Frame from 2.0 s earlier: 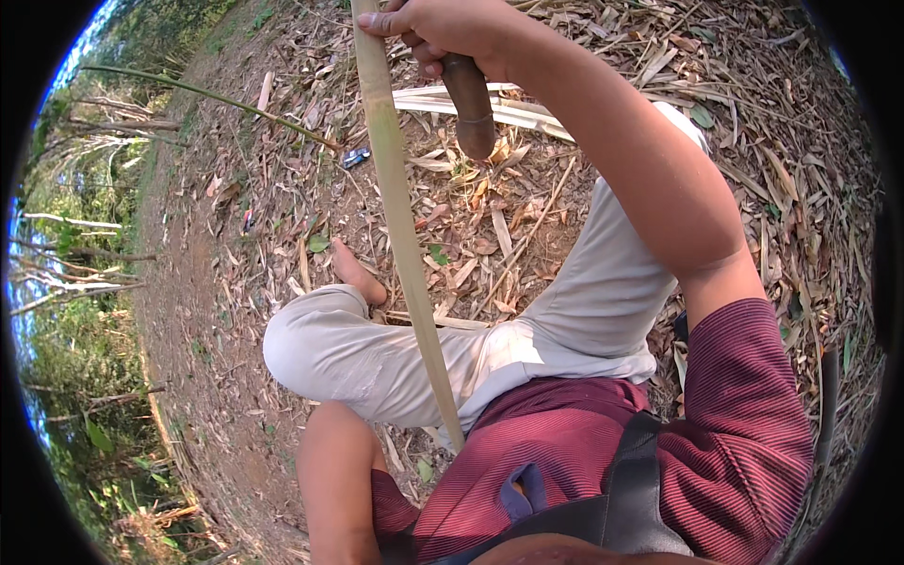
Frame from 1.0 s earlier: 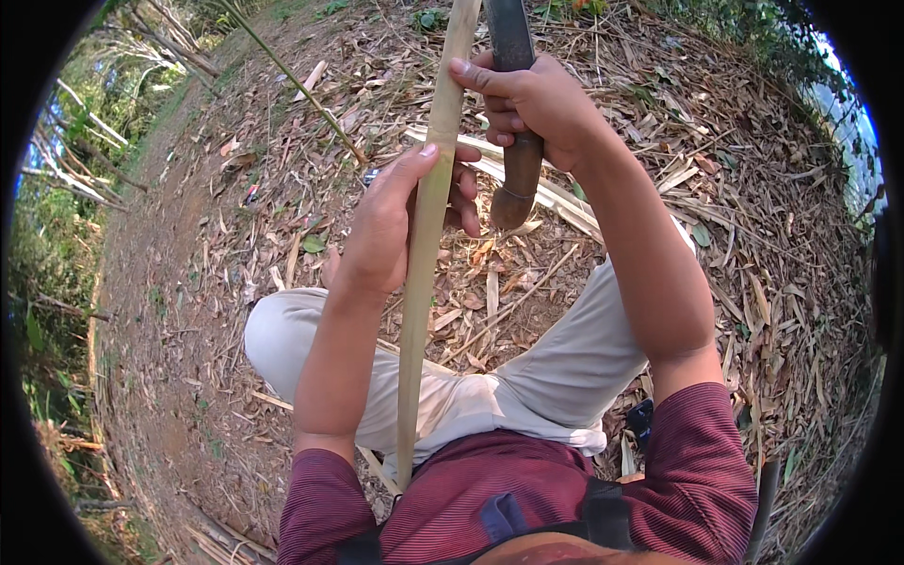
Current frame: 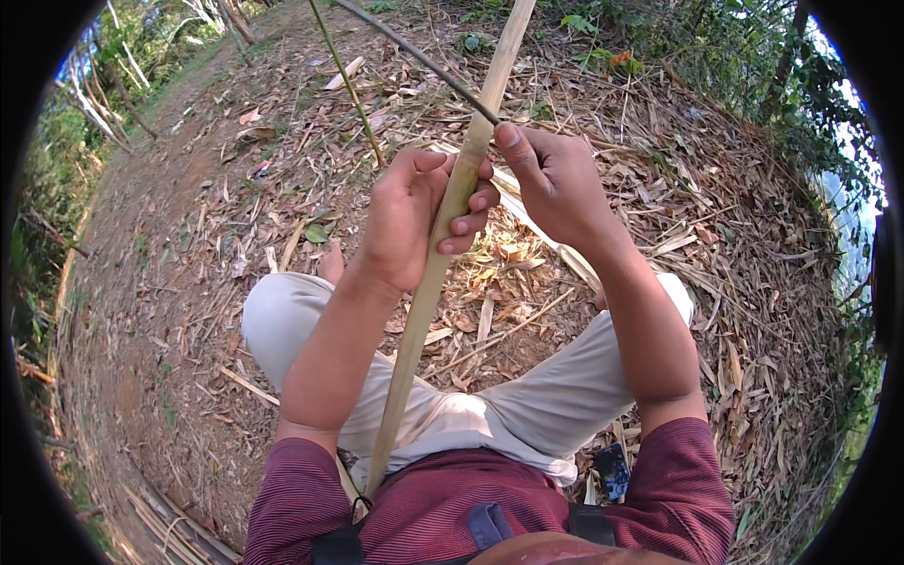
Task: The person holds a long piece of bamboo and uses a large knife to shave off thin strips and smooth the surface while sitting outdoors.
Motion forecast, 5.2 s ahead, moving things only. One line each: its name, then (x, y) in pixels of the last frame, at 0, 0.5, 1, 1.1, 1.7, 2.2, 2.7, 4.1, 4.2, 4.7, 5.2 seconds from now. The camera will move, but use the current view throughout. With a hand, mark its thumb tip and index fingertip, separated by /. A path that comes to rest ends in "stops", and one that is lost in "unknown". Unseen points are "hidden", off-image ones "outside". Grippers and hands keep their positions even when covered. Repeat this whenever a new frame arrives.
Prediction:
long bamboo strip: (468, 164) (453, 194) (444, 181) (451, 211) (436, 246) (453, 193) (453, 177) (431, 206) (418, 263) (419, 234) (395, 284)
large knife with wooden handle: (449, 81) (412, 165) (417, 137) (628, 40) (396, 200) (398, 221) (406, 212) (398, 246) (466, 95) (383, 273) (384, 207)
left hand: (439, 149)/(488, 174) (444, 159)/(457, 199) (438, 177)/(453, 209) (430, 191)/(448, 221) (430, 208)/(446, 238) (425, 199)/(440, 252) (428, 197)/(443, 235) (405, 242)/(427, 280) (400, 250)/(426, 287) (389, 251)/(416, 284) (372, 271)/(404, 314)
right hand: (496, 128)/(505, 167) (451, 196)/(508, 187) (493, 126)/(532, 155) (598, 72)/(607, 124) (430, 230)/(494, 211) (428, 255)/(486, 217) (437, 240)/(488, 201) (424, 260)/(487, 225) (486, 155)/(530, 174) (406, 300)/(466, 257) (531, 103)/(560, 149)

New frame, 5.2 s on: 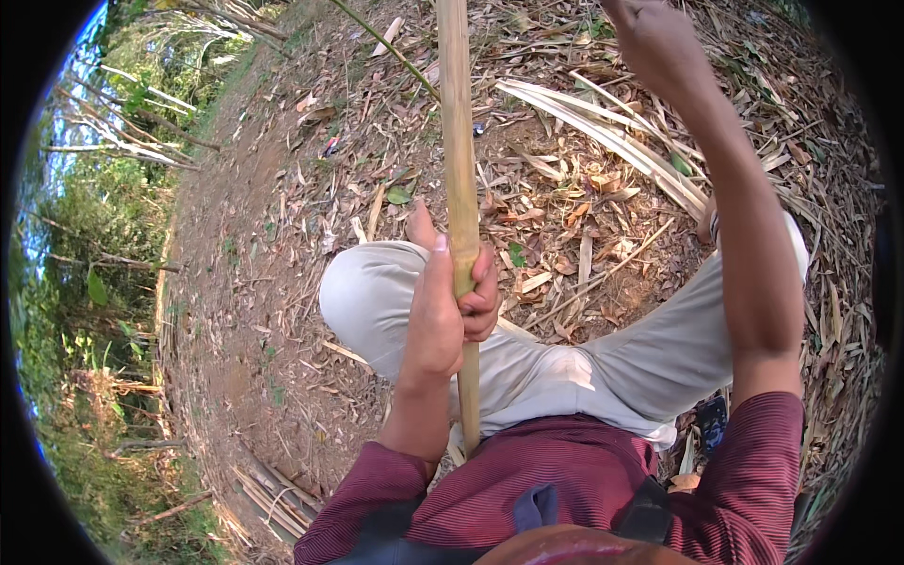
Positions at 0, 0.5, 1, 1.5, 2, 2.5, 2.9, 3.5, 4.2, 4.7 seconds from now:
long bamboo strip: (463, 240) (444, 217) (463, 185) (508, 246) (446, 197) (459, 221) (446, 194) (441, 190) (442, 224) (443, 183)
large knife with wooden handle: (431, 159) (409, 75) (427, 241) (686, 93) outside (424, 189) (439, 252) (437, 245) (418, 289) (408, 239)
left hand: (435, 231)/(478, 273) (404, 210)/(464, 215) (432, 228)/(454, 202) (482, 262)/(528, 269) (419, 201)/(470, 207) (433, 200)/(471, 204) (420, 265)/(438, 199) (447, 288)/(484, 276) (458, 296)/(445, 237) (433, 260)/(474, 263)
right hand: (568, 10)/(622, 59) (482, 130)/(553, 145) (461, 279)/(535, 204) outside/(655, 17) (529, 30)/(592, 94) (478, 217)/(537, 159) (475, 289)/(528, 188) (475, 273)/(537, 173) (464, 313)/(516, 221) (461, 265)/(522, 195)

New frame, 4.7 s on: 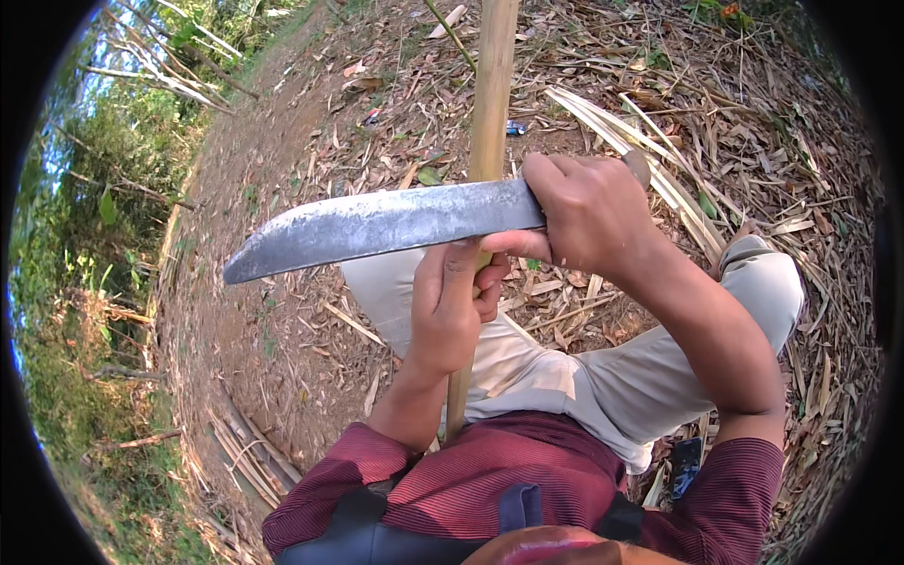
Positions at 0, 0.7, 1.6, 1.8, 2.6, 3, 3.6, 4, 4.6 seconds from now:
long bamboo strip: (486, 169) (479, 215) (462, 210) (462, 224) (469, 222) (470, 220) (475, 223) (472, 229) (462, 221)
large knife with wooden handle: (441, 215) (436, 270) (432, 259) (430, 278) (433, 266) (435, 265) (433, 272) (434, 275) (436, 259)
left hand: (462, 239)/(498, 251) (438, 321)/(483, 240) (406, 303)/(486, 279) (409, 320)/(483, 260) (429, 288)/(479, 235) (426, 299)/(484, 229) (431, 304)/(483, 243) (438, 289)/(476, 263) (450, 273)/(478, 291)
right hand: (486, 250)/(557, 197) (475, 303)/(544, 234) (477, 290)/(538, 222) (470, 308)/(534, 239) (471, 281)/(518, 212) (470, 291)/(522, 218) (471, 297)/(520, 216) (472, 299)/(517, 219) (474, 290)/(526, 230)

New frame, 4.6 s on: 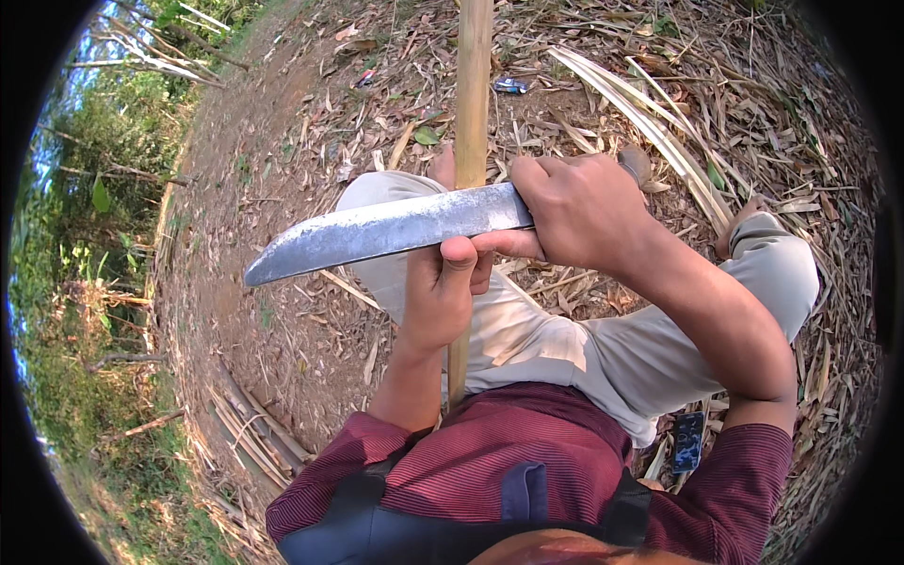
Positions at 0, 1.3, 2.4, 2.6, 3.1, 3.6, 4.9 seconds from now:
long bamboo strip: (470, 175) (484, 171) (472, 165) (473, 159) (468, 169) (471, 168) (515, 212)
large knife with wooden handle: (441, 218) (434, 215) (441, 208) (444, 201) (441, 209) (444, 201) (658, 44)
left hand: (458, 232)/(487, 252) (449, 217)/(486, 238) (447, 212)/(470, 250) (450, 204)/(471, 242) (458, 216)/(483, 249) (463, 206)/(492, 238) (509, 233)/(518, 271)
right hand: (483, 251)/(539, 187) (481, 246)/(546, 192) (483, 227)/(533, 176) (483, 221)/(539, 172) (480, 241)/(544, 193) (486, 225)/(546, 190) (600, 21)/(629, 53)

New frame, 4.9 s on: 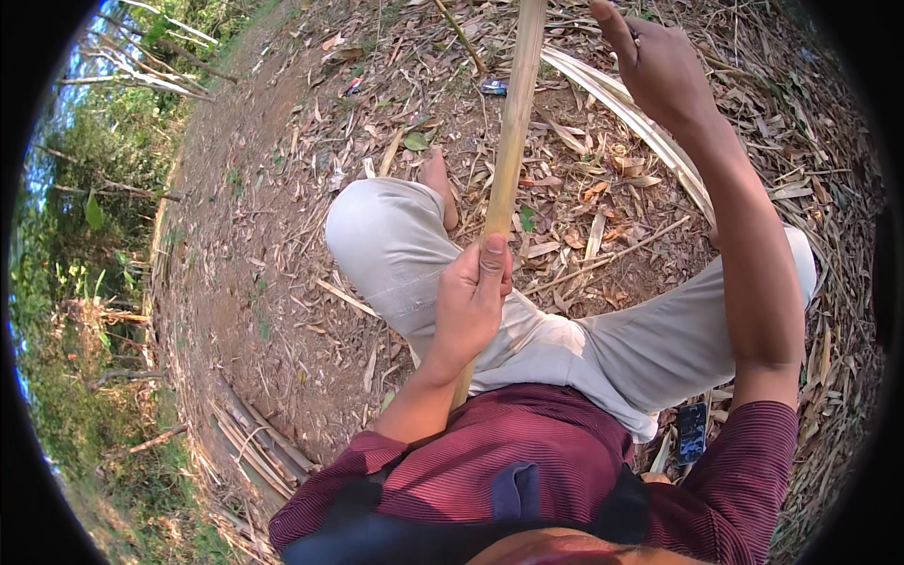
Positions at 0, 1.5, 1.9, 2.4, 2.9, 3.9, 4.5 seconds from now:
long bamboo strip: (500, 212) (463, 195) (470, 182) (485, 161) (479, 178) (506, 140) (478, 192)
large knife with wooden handle: (634, 37) (449, 157) (441, 227) (464, 204) (470, 49) (476, 187) (704, 6)
left hand: (495, 233)/(507, 270) (439, 189)/(487, 212) (450, 208)/(469, 196) (466, 201)/(484, 200) (462, 194)/(490, 202) (499, 188)/(511, 206) (470, 231)/(491, 243)
right hand: (574, 18)/(606, 48) (481, 181)/(548, 162) (467, 252)/(532, 200) (488, 229)/(553, 173) (526, 103)/(601, 107) (510, 210)/(577, 153) (692, 4)/(700, 60)

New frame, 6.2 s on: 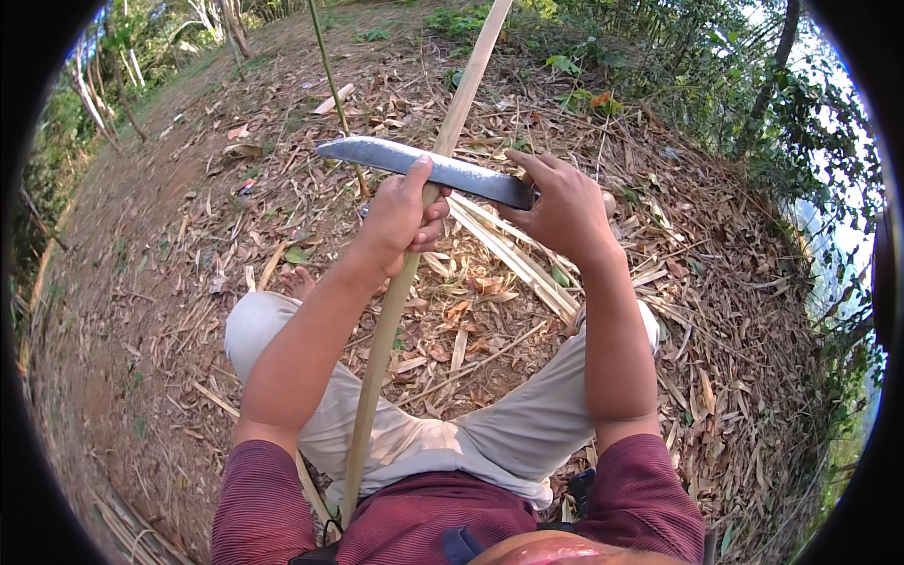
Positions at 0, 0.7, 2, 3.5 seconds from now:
long bamboo strip: (421, 219) (465, 256) (385, 344) (307, 374)
large knife with wooden handle: (459, 175) (419, 283) (385, 292) (437, 310)
left hand: (428, 157)/(442, 194) (484, 292)/(486, 287) (372, 354)/(396, 375) (224, 386)/(298, 373)
right hand: (507, 205)/(512, 158) (495, 291)/(513, 289) (455, 346)/(460, 336) (413, 311)/(411, 322)

